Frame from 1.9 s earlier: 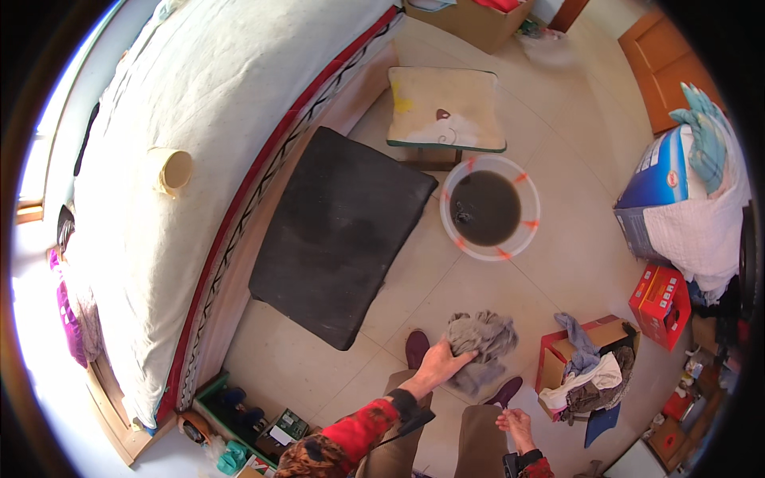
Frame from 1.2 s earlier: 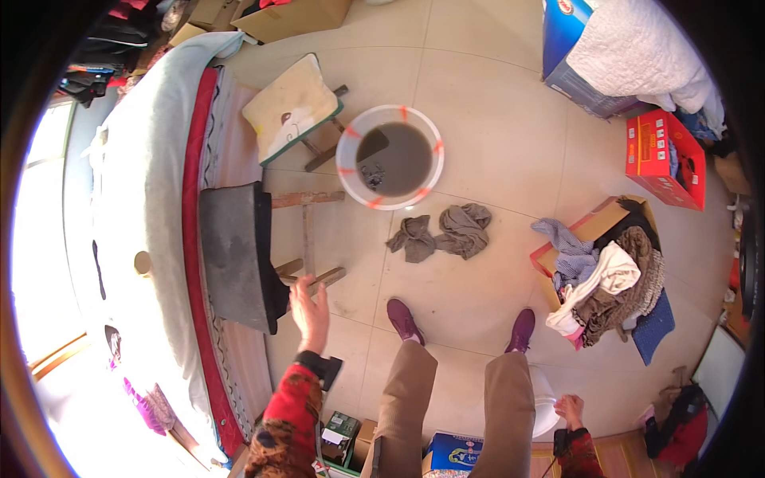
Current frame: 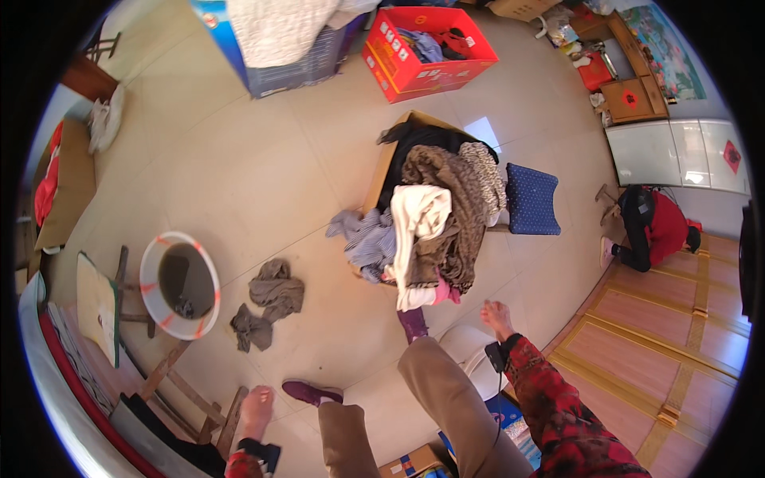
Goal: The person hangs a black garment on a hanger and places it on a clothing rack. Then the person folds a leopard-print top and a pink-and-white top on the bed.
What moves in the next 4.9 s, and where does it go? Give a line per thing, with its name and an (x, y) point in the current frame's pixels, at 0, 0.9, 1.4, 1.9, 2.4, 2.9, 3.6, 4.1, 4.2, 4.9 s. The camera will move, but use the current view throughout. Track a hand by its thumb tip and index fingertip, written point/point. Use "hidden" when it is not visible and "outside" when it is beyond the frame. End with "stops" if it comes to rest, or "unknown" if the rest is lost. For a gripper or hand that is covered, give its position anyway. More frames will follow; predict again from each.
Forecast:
red and tan cardboard box of clothes: (427, 206) (419, 214) (421, 214) (437, 247) (421, 248) (408, 293) outside outside outside (140, 467)
brown leopard-print top: (449, 212) (441, 214) (444, 213) (430, 345) (422, 319) (389, 392) outside outside outside outside
left hand: (268, 391)/(267, 390) (377, 310)/(382, 314) (384, 314)/(380, 313) (364, 334)/(363, 334) (381, 332)/(378, 329) (369, 374)/(363, 367) outside outside outside outside
right hand: (484, 302)/(484, 310) (455, 144)/(459, 139) (464, 148)/(466, 144) (489, 140)/(480, 159) (480, 168)/(475, 183) (512, 217)/(499, 221) (249, 432)/(258, 416) (112, 472)/(127, 457) (96, 451)/(115, 441) (67, 384)/(82, 377)

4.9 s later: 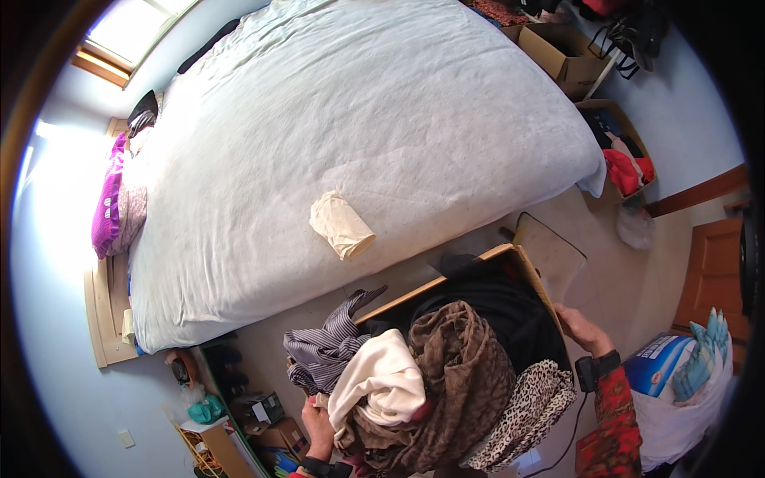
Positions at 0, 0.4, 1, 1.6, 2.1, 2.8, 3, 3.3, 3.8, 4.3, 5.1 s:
cream toilet paper roll: (342, 226) (342, 226) (361, 232) (259, 411) (207, 383) (128, 328) (119, 298) (138, 291) hidden hidden hidden
brown leopard-print top: (460, 376) (425, 405) (425, 405) (425, 405) (425, 405) (425, 405) (425, 405) (425, 405) (425, 405) (425, 405) (464, 391)
left hand: (324, 401)/(324, 398) (306, 380)/(312, 382) (359, 229)/(367, 209) (247, 417)/(276, 391) (211, 392)/(224, 376) (136, 330)/(130, 331) (128, 304)/(117, 302) (143, 301)/(137, 295) (173, 293)/(170, 282) (239, 266)/(241, 253) (281, 248)/(282, 235)
right hand: (557, 306)/(541, 309) (585, 364)/(588, 353) (504, 418)/(519, 402) (282, 419)/(281, 402) (221, 398)/(216, 375) (236, 319)/(239, 297) (234, 323)/(240, 301) (227, 326)/(231, 309) (222, 324)/(225, 312) (257, 300)/(263, 295) (424, 434)/(447, 449)

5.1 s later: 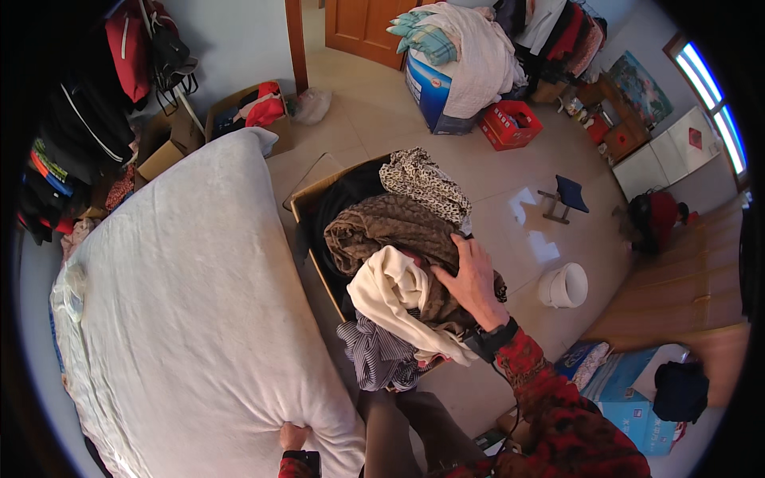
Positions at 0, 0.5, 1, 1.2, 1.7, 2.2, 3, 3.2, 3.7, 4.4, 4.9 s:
brown leopard-print top: (400, 233) (427, 276) outside (276, 447) (213, 408) (208, 430) (194, 431) (227, 439) (232, 424) (235, 430) (223, 441)
left hand: (308, 429)/(296, 428) (309, 412)/(298, 413) (291, 395)/(256, 355) (267, 386)/(270, 376) (137, 381)/(133, 375) (122, 387)/(128, 376) (113, 387)/(115, 375) (118, 403)/(118, 390) (257, 435)/(251, 427) (231, 435)/(240, 431) (236, 454)/(240, 446)
right hand: (445, 262)/(456, 240) (482, 266)/(481, 260) outside outside (232, 398)/(244, 388) (276, 433)/(290, 413) (286, 469)/(297, 461) outside (326, 424)/(333, 420) (327, 425)/(328, 423) (282, 442)/(279, 417)

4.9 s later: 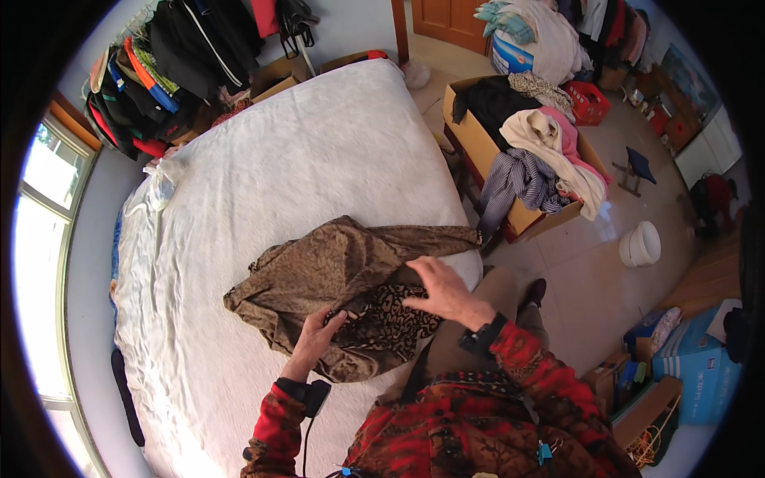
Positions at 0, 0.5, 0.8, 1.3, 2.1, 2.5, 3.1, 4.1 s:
brown leopard-print top: (335, 290) (333, 304) (336, 303) (356, 312) (381, 300) (389, 298) (395, 297) (396, 295)
left hand: (344, 315)/(348, 311) (354, 346)/(350, 323) (355, 327)/(362, 314) (367, 299)/(372, 291) (387, 293)/(385, 286) (388, 279)/(398, 276) (394, 293)/(399, 283) (386, 265)/(403, 265)
right hand: (409, 300)/(414, 264) (397, 310)/(390, 301) (410, 313)/(401, 296) (398, 310)/(395, 294) (413, 270)/(403, 268) (419, 263)/(409, 260) (425, 269)/(415, 261) (423, 274)/(417, 266)

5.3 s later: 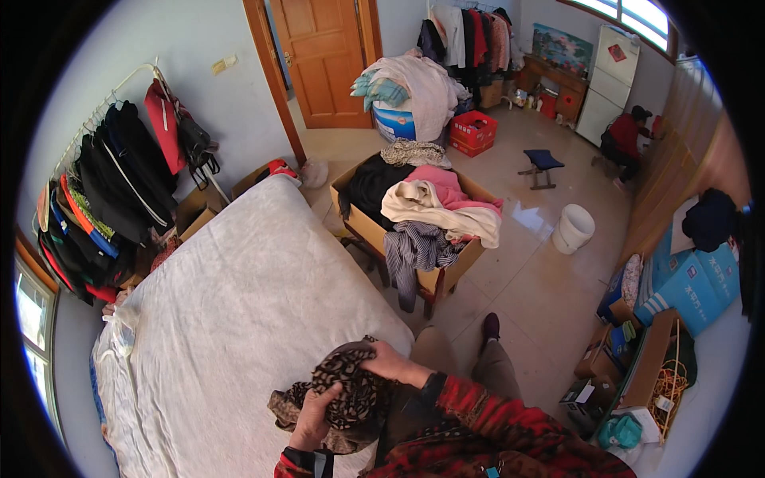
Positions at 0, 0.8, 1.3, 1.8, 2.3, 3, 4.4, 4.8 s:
brown leopard-print top: (343, 392) (343, 393) (338, 393) (346, 390) (342, 393) (343, 386) (330, 387) (326, 387)
left hand: (341, 396)/(340, 380) (342, 391)/(343, 380) (341, 391)/(341, 377) (341, 391)/(347, 377) (326, 379)/(348, 370) (307, 384)/(306, 383) (349, 362)/(365, 357) (366, 368)/(358, 365)
right hand: (357, 365)/(349, 353) (355, 366)/(351, 362) (353, 367)/(349, 359) (361, 359)/(350, 360) (362, 366)/(363, 356) (386, 314)/(379, 326) (388, 339)/(385, 353) (385, 339)/(383, 357)

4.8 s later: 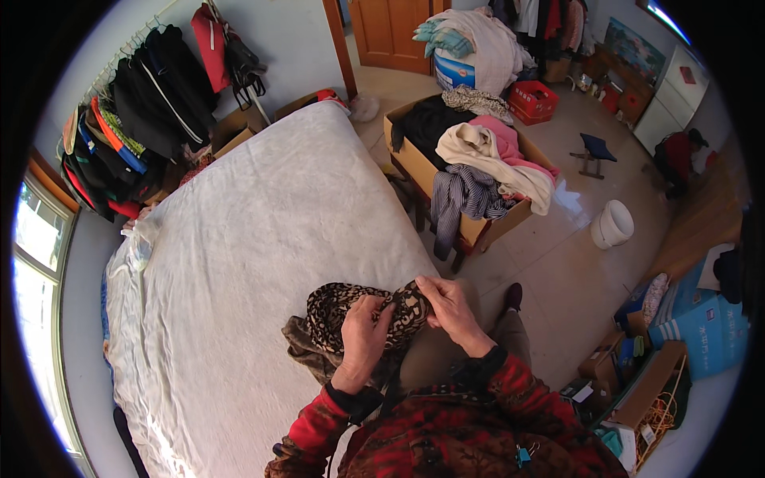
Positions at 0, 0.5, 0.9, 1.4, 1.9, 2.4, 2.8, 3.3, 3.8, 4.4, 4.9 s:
brown leopard-print top: (347, 320) (348, 320) (349, 320) (346, 320) (360, 331) (363, 321) (362, 319) (342, 328) (356, 316) (333, 290) (337, 287)
left hand: (393, 307)/(385, 303) (368, 296)/(387, 292) (371, 298)/(391, 296) (390, 315)/(383, 298) (391, 280)/(395, 267) (354, 352)/(339, 366) (350, 344)/(347, 347) (285, 336)/(302, 327) (286, 333)/(279, 333) (294, 337)/(300, 316) (317, 334)/(319, 320)
right hand: (421, 280)/(414, 298) (415, 293)/(425, 294) (424, 286)/(421, 293) (427, 281)/(423, 286) (407, 300)/(404, 270) (617, 206)/(605, 194) (455, 266)/(457, 241) (390, 303)/(389, 296) (431, 233)/(425, 233) (338, 238)/(333, 211) (359, 254)/(350, 251)

